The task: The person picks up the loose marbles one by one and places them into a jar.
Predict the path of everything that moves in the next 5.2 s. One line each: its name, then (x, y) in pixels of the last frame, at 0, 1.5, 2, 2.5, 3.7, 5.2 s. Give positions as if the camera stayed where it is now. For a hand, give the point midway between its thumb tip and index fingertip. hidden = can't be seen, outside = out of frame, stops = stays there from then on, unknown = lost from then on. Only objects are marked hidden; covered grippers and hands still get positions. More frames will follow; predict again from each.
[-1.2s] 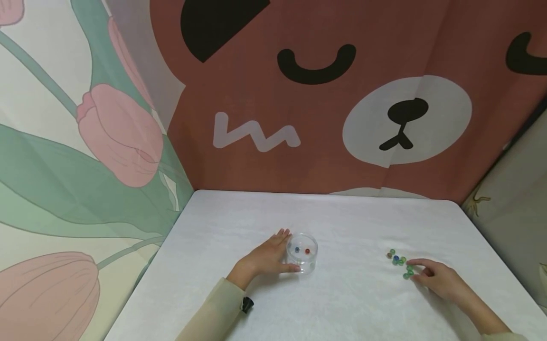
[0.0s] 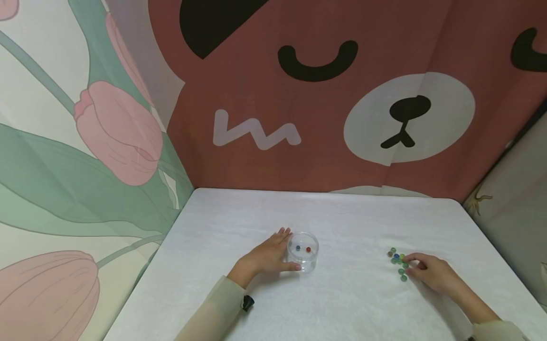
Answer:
pale green glass marble: (406, 266) (382, 257) (370, 255) (356, 252) (319, 246) hidden
right hand: (407, 266) (383, 258) (372, 256) (357, 254) (320, 250) (310, 246)

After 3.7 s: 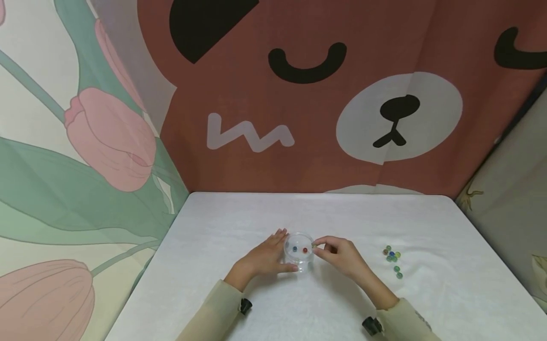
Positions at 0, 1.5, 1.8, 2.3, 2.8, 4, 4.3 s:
right hand: (315, 250) (305, 246) (306, 246) (315, 246) (335, 250) (385, 263) (394, 266)

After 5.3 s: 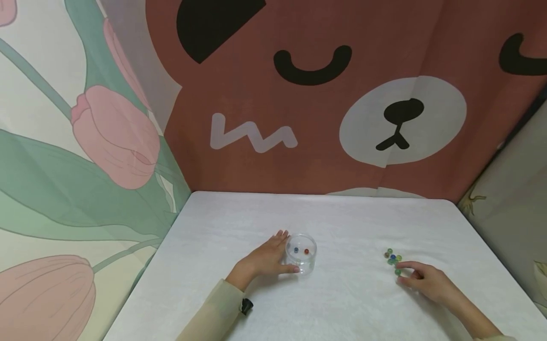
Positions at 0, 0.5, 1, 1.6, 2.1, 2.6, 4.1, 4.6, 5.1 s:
green glass marble: hidden hidden (401, 276) (402, 276) (398, 272) (387, 267) (337, 256) (322, 251) (311, 247)
right hand: (399, 273) (400, 274) (403, 276) (405, 277) (401, 273) (389, 270) (340, 258) (324, 254) (314, 249)

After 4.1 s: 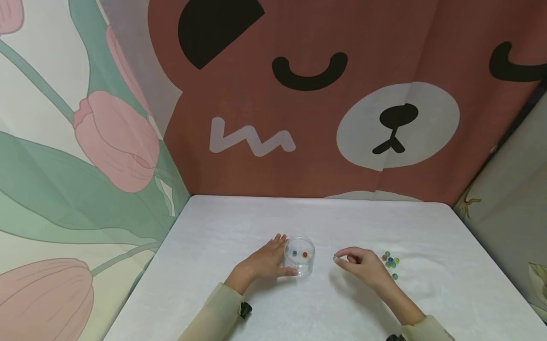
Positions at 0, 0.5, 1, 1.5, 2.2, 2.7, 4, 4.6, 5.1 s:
green glass marble: (335, 259) (320, 253) (309, 250) (304, 252) (299, 254) stops
right hand: (338, 260) (322, 256) (312, 252) (306, 253) (305, 251) (317, 249) (390, 267) (397, 274) (396, 278)

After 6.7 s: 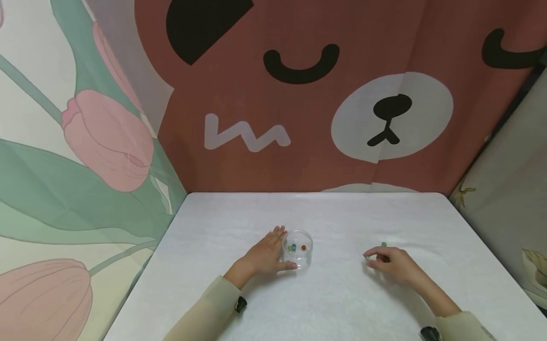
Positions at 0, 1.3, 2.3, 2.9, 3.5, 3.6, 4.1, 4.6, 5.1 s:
green glass marble: (367, 259) (327, 246) (309, 242) (304, 241) (299, 253) stops
right hand: (367, 261) (329, 249) (311, 244) (305, 243) (305, 240) (307, 240) (319, 241) (339, 243) (357, 243)

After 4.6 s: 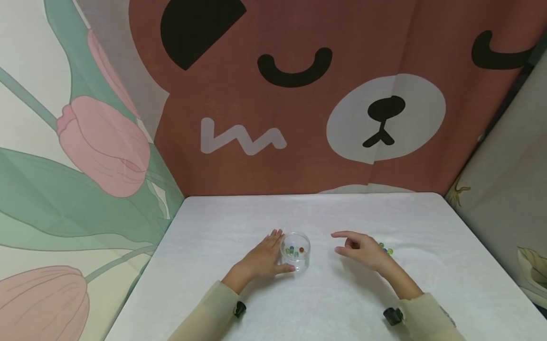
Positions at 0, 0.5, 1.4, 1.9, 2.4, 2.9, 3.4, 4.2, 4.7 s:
right hand: (336, 244) (354, 244) (382, 247) (393, 249) stops

